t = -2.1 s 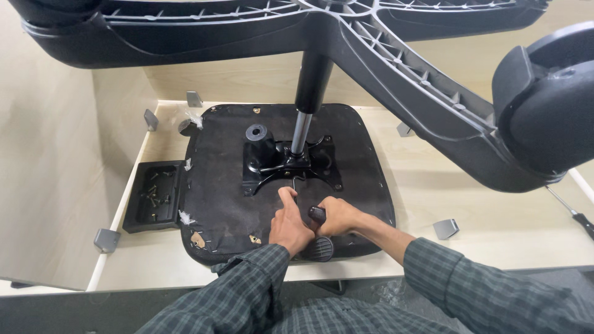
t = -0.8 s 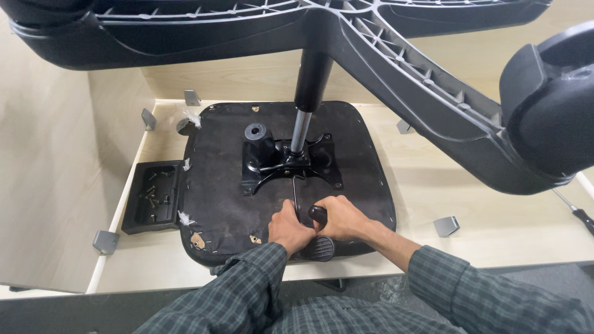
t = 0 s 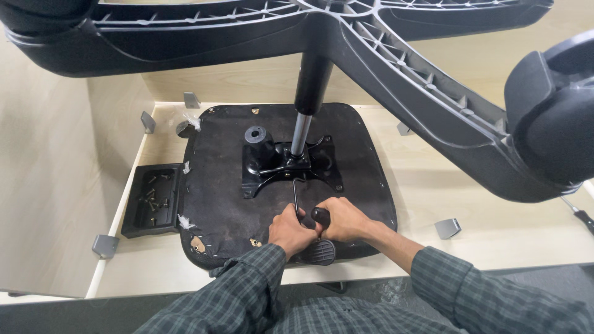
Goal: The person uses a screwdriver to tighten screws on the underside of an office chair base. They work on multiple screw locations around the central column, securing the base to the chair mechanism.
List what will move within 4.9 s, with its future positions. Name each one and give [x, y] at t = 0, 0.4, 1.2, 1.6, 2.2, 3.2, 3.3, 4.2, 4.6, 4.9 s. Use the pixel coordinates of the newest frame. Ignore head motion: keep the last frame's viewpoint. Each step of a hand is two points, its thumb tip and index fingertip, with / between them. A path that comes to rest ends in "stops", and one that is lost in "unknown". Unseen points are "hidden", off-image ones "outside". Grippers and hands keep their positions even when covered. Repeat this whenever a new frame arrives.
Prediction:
black-handled screwdriver: [321, 216] [322, 179] [332, 187] [327, 188] [323, 190] [323, 199] [321, 201] [325, 205] [328, 210] [323, 211]
left hand: [321, 229]/[299, 216] [308, 226]/[300, 212] [310, 233]/[296, 211] [309, 234]/[296, 211] [309, 232]/[296, 211] [310, 238]/[301, 222] [311, 236]/[299, 221] [307, 221]/[301, 219] [311, 228]/[300, 219] [311, 228]/[300, 220]
right hand: [320, 229]/[322, 224] [311, 190]/[312, 184] [314, 198]/[319, 190] [311, 198]/[314, 193] [308, 202]/[310, 195] [307, 211]/[312, 202] [305, 217]/[312, 205] [306, 222]/[313, 208] [307, 227]/[313, 213] [309, 229]/[308, 215]

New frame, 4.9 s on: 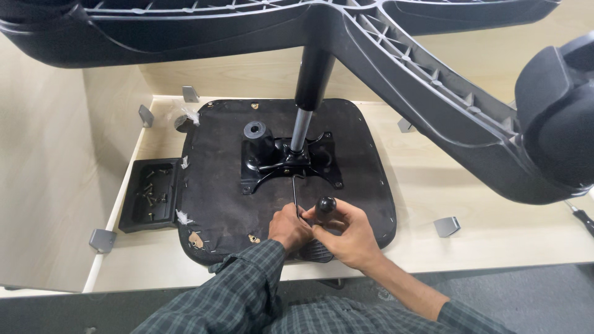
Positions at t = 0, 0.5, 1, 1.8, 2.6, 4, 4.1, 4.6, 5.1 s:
black-handled screwdriver: [325, 210] [338, 205] [324, 209] [331, 211] stops
right hand: [310, 228]/[311, 213] [316, 215]/[313, 208] [320, 234]/[322, 225] [319, 236]/[335, 228] [320, 238]/[335, 229] [320, 239]/[326, 232] [321, 238]/[327, 233] [320, 237]/[327, 232] [321, 236]/[332, 229]

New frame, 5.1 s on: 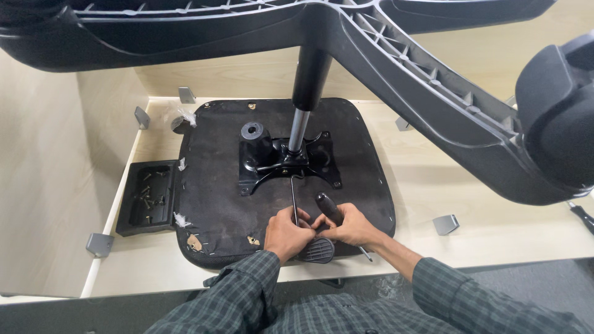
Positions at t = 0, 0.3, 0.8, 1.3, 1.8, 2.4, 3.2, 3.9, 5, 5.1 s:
black-handled screwdriver: [331, 212] [329, 212] [331, 211] [330, 212] [327, 179] [334, 186] [322, 209] [325, 193] [329, 206] [321, 214]
right hand: [320, 237]/[331, 230] [320, 237]/[335, 232] [321, 237]/[332, 228] [321, 236]/[333, 231] [317, 192]/[315, 191] [317, 198]/[321, 192] [305, 221]/[306, 215] [311, 218]/[310, 205] [311, 227]/[308, 219] [306, 234]/[309, 224]

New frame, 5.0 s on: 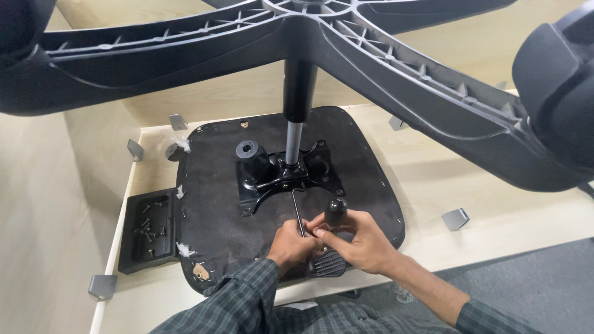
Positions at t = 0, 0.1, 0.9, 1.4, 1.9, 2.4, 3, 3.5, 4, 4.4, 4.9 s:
black-handled screwdriver: [335, 215] [328, 224] [325, 218] [331, 205] [320, 216] [330, 198] [327, 222] [330, 225] [329, 226] stops
left hand: [321, 243]/[314, 234] [324, 248]/[314, 237] [318, 246]/[314, 238] [319, 248]/[317, 240] [319, 244]/[315, 243] [321, 248]/[313, 237] [321, 249]/[310, 234] [314, 244]/[309, 234] [319, 243]/[315, 238] [315, 239]/[312, 233] [308, 237]/[308, 225]
right hand: [319, 239]/[315, 231] [315, 247]/[317, 236] [317, 239]/[314, 229] [315, 228]/[308, 221] [313, 239]/[307, 226] [324, 217]/[326, 216] [324, 240]/[328, 243] [324, 255]/[332, 247] stops

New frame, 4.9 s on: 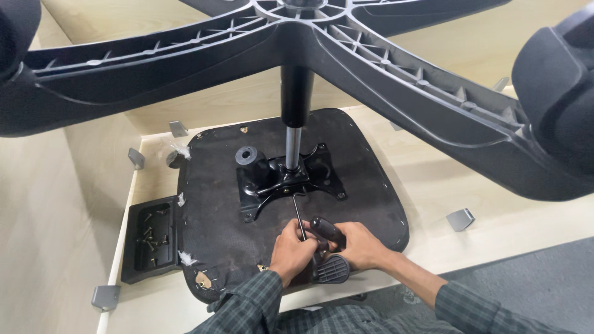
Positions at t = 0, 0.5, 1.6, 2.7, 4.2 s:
left hand: [311, 241]/[310, 228] [316, 242]/[309, 231] [316, 240]/[317, 238] [320, 243]/[316, 242] [314, 234]/[317, 233]

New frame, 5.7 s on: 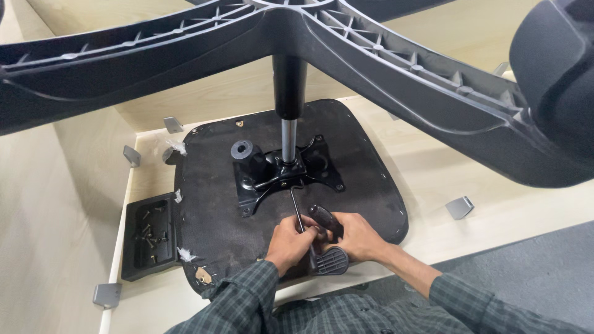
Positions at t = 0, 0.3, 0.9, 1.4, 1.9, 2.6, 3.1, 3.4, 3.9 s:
black-handled screwdriver: [328, 221] [329, 221] [334, 220] [335, 220] [333, 220] [334, 193] stops
left hand: [315, 227]/[313, 225] [316, 230]/[311, 229] [316, 227]/[315, 229] [315, 230]/[313, 230] [316, 228]/[314, 229] [326, 241]/[317, 237] [322, 241]/[316, 237] stops
right hand: [321, 249]/[333, 238] [321, 251]/[334, 238] [325, 251]/[333, 237] [325, 250]/[333, 238] [326, 252]/[334, 238] [328, 203]/[325, 204] [319, 200]/[321, 194] stops

